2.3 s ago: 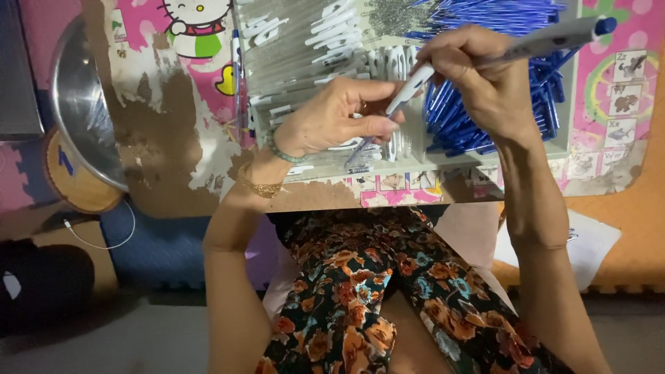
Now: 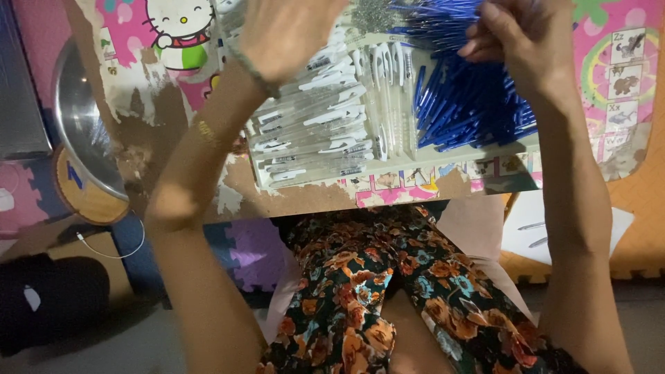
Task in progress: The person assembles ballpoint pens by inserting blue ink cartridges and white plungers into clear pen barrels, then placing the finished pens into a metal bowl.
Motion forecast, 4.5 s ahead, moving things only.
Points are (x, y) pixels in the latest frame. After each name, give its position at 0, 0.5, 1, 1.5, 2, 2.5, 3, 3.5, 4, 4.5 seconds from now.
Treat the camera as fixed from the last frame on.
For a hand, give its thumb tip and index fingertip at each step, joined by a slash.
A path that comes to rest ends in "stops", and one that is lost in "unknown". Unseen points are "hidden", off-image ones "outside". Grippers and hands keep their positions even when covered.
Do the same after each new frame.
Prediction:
clear pen with white clip and blue button: hidden hidden hidden hidden (402, 36) (391, 32) (468, 23) (461, 61) (459, 72) (401, 151)
clear pen barrel with white clip: hidden (382, 20) (394, 70) (398, 112) hidden hidden hidden hidden hidden hidden
clear pen with white clip: (224, 87) (224, 87) (224, 87) (224, 87) (224, 87) (224, 91) (251, 103) (343, 89) (348, 93) (353, 90)
dark blue pen plunger: hidden hidden hidden (219, 44) (219, 44) (224, 40) (270, 32) (345, 19) (354, 26) (364, 17)
right hand: (486, 7)/(479, 11) (496, 3)/(486, 7) (540, 3)/(538, 26) outside/(551, 9) (406, 48)/(420, 52) (394, 41)/(399, 49) (441, 9)/(419, 32) (375, 77)/(387, 69) (367, 78)/(376, 72) (356, 96)/(362, 100)

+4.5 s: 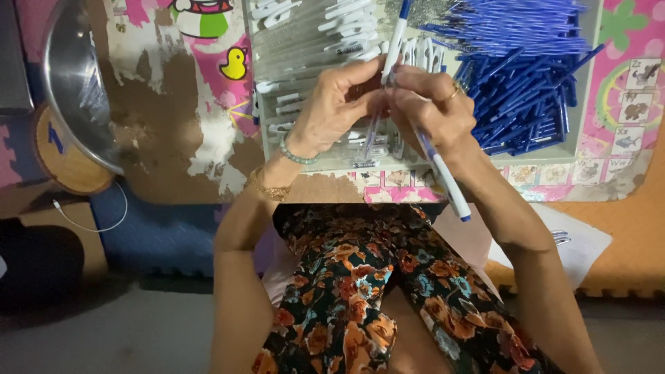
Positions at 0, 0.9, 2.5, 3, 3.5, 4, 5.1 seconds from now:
clear pen with white clip and blue button: (428, 151) (508, 26) hidden (476, 40) (504, 31) hidden (444, 24)
clear pen with white clip: (386, 83) (406, 139) (381, 98) (386, 66) (391, 30) (407, 92) hidden
dark blue pen plunger: (405, 9) (464, 62) hidden hidden hidden hidden hidden
left hand: (388, 99)/(399, 69) (402, 155)/(430, 94) (381, 107)/(412, 49) (464, 78)/(424, 35) (397, 6)/(388, 28) (395, 99)/(418, 82) (246, 90)/(236, 73)
right hand: (389, 89)/(397, 94) (506, 4)/(483, 34) outside/(556, 37) (454, 28)/(428, 37) (463, 24)/(458, 28) unknown

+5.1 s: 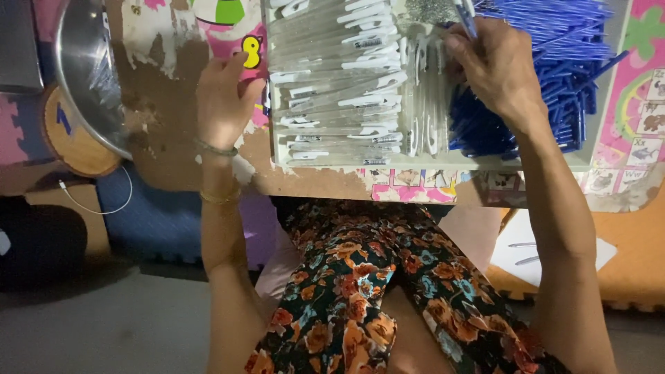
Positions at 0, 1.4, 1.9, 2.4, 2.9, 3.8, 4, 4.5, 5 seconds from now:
clear pen with white clip and blue button: (468, 23) (410, 40) (495, 54) (556, 67) (560, 72) (536, 105) (536, 111) (577, 92) (515, 32)
clear pen with white clip: hidden (309, 54) (389, 75) (410, 106) (405, 100) (409, 104) (407, 102) (399, 105) (393, 117)
dark blue pen plunger: hidden (218, 44) (380, 6) (423, 43) (422, 35) (424, 42) (424, 40) (431, 49) (454, 82)
left hand: (260, 80)/(250, 62) (271, 47)/(242, 21) (390, 69)/(399, 23) (416, 104)/(426, 44) (416, 112)/(423, 50) (420, 121)/(426, 78) (417, 116)/(420, 81) (411, 115)/(421, 90) (405, 127)/(419, 97)
right hand: (447, 38)/(456, 54) (395, 72)/(391, 56) (457, 80)/(423, 94) (454, 79)/(466, 71) (456, 73)/(468, 69) (437, 92)/(449, 88) (432, 92)/(450, 89) (486, 74)/(479, 75) (482, 49)/(472, 72)

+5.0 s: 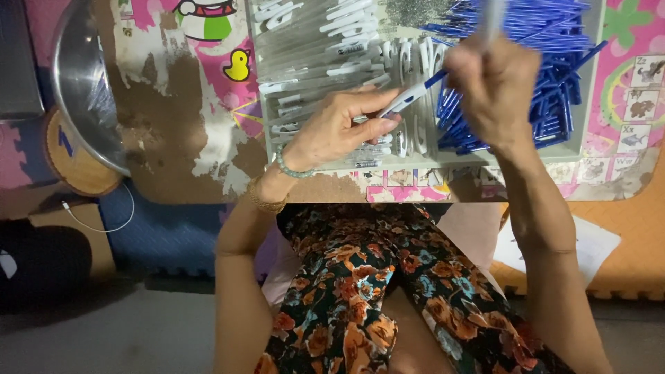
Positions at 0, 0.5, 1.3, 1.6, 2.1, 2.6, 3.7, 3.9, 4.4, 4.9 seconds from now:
clear pen with white clip and blue button: (492, 26) (534, 54) (487, 28) (569, 15) outside (537, 10) hidden hidden (635, 70) (627, 53)
clear pen with white clip: (379, 116) (361, 114) (346, 29) (346, 51) (398, 94) hidden hidden hidden hidden hidden
left hand: (392, 126)/(404, 95) (379, 116)/(391, 87) (409, 27)/(384, 58) (365, 53)/(375, 41) (413, 97)/(417, 54) (427, 67)/(428, 35) (260, 66)/(242, 39) (239, 91)/(230, 71) (253, 104)/(244, 82) (241, 88)/(252, 78)
right hand: (460, 44)/(453, 67) (525, 69)/(528, 77) (440, 71)/(442, 80) (520, 26)/(518, 55) (523, 11)/(546, 42) (505, 35)/(518, 56) (640, 68)/(621, 81) (639, 92)/(629, 115) (599, 94)/(587, 122) (596, 72)/(591, 108)

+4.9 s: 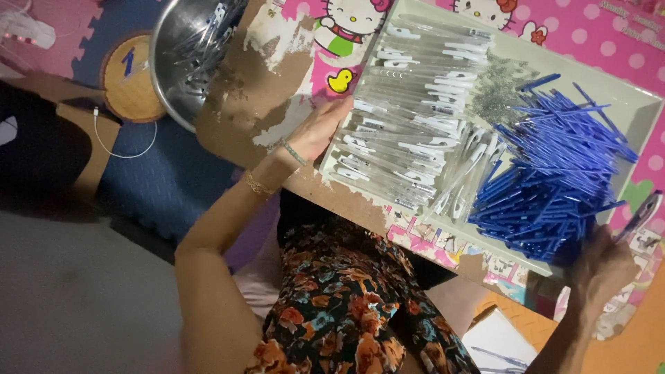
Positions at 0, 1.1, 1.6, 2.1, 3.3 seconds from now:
clear pen with white clip and blue button: (636, 223) (510, 5) outside outside outside
white tray of pen parts: (495, 137) outside outside outside outside
left hand: (350, 98)/(351, 97) outside/(215, 4) outside outside outside/(222, 3)
right hand: (608, 226)/(594, 254) (496, 23)/(489, 50) outside/(468, 19) outside/(461, 7) (469, 5)/(482, 35)

